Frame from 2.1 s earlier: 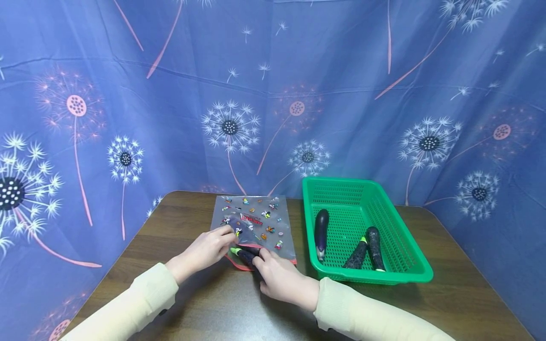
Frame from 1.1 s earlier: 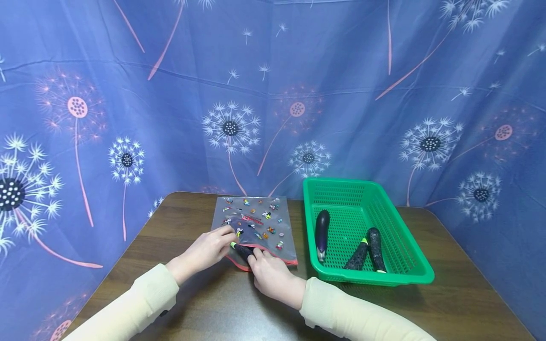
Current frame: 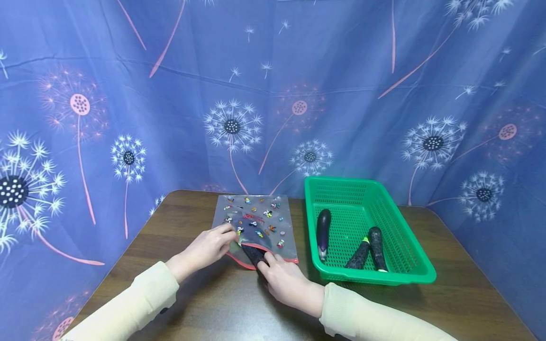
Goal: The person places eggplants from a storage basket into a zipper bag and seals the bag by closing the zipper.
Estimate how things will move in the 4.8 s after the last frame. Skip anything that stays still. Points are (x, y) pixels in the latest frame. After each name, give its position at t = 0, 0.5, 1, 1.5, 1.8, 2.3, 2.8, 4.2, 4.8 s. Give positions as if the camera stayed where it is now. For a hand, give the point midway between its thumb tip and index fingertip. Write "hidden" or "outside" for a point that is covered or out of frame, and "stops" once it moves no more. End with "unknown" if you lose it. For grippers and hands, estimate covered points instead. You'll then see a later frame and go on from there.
dark eggplant with green stem: (257, 258) (255, 257) (253, 256) (250, 252) (248, 249) (246, 245) (245, 245) (246, 249) (246, 249)
right hand: (270, 278) (268, 278) (266, 276) (264, 270) (261, 266) (257, 261) (253, 260) (270, 261) (293, 239)

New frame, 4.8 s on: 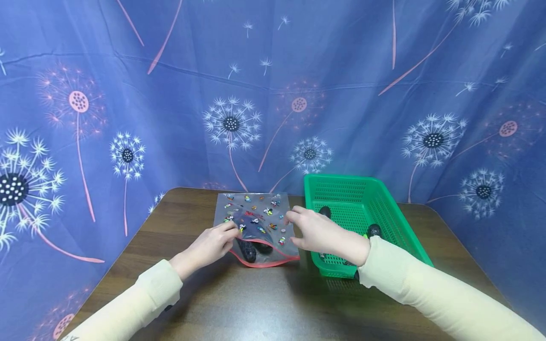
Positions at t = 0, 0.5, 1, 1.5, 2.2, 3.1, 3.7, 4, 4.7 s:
glossy purple eggplant with pale stem: (323, 230) (323, 230) (323, 230) (323, 230) (321, 229) (327, 231) (333, 232) (336, 233) (343, 227)
right hand: (293, 236) (310, 221) (319, 208) (322, 206) (327, 213) (328, 218) (331, 219) (333, 222) (339, 215)

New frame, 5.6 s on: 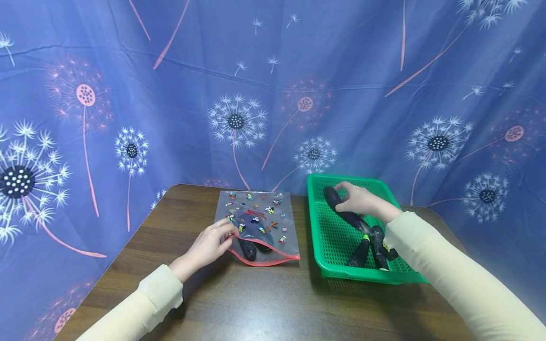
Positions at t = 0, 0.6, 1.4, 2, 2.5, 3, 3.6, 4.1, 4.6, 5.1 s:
glossy purple eggplant with pale stem: (344, 211) (338, 206) (319, 208) (307, 218) (296, 231) (285, 247) (274, 264) (263, 269) stops
right hand: (341, 198) (336, 191) (319, 195) (307, 207) (296, 222) (285, 239) (274, 258) (263, 265) (258, 265) (259, 266)

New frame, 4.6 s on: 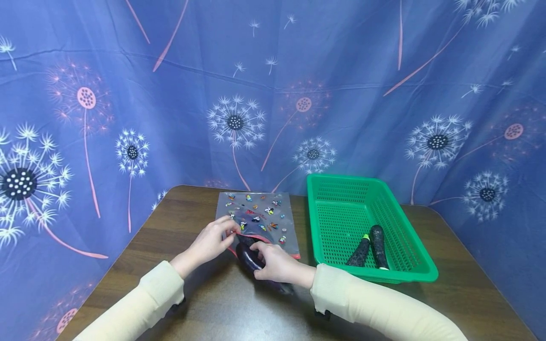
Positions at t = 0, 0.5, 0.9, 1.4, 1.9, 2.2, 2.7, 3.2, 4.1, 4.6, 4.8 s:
glossy purple eggplant with pale stem: (258, 269) (259, 269) (257, 269) (258, 270) (259, 270) (258, 270) (255, 266) (253, 261) stops
right hand: (258, 264) (259, 265) (264, 271) (274, 280) (276, 283) (274, 282) (271, 278) (267, 271) (263, 265) (268, 273) (270, 276)

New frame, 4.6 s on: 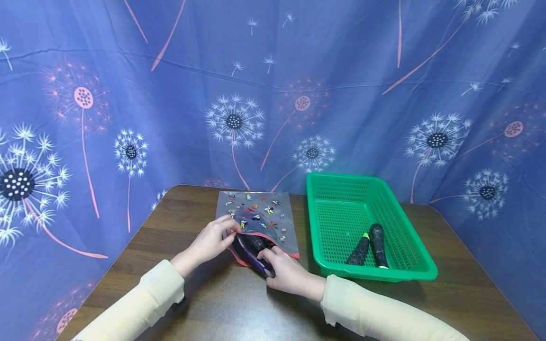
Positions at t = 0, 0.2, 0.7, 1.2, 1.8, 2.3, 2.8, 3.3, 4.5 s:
glossy purple eggplant with pale stem: (251, 257) (251, 257) (251, 256) (249, 256) (246, 251) (244, 248) (242, 245) stops
right hand: (267, 273) (269, 276) (271, 276) (269, 272) (263, 265) (259, 260) (256, 255) (257, 258) (279, 240)

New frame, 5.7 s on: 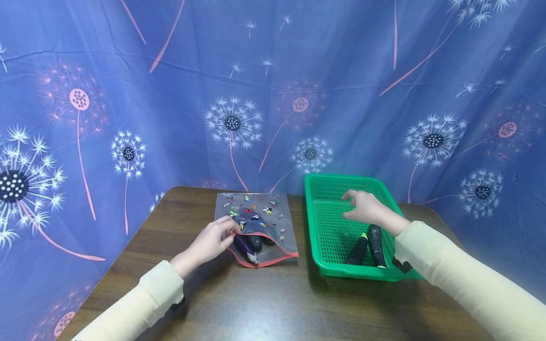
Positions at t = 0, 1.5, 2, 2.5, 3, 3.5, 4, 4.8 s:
dark mottled eggplant: (375, 245) hidden (378, 246) (374, 242) (373, 239) (373, 234) (372, 227) (370, 204)

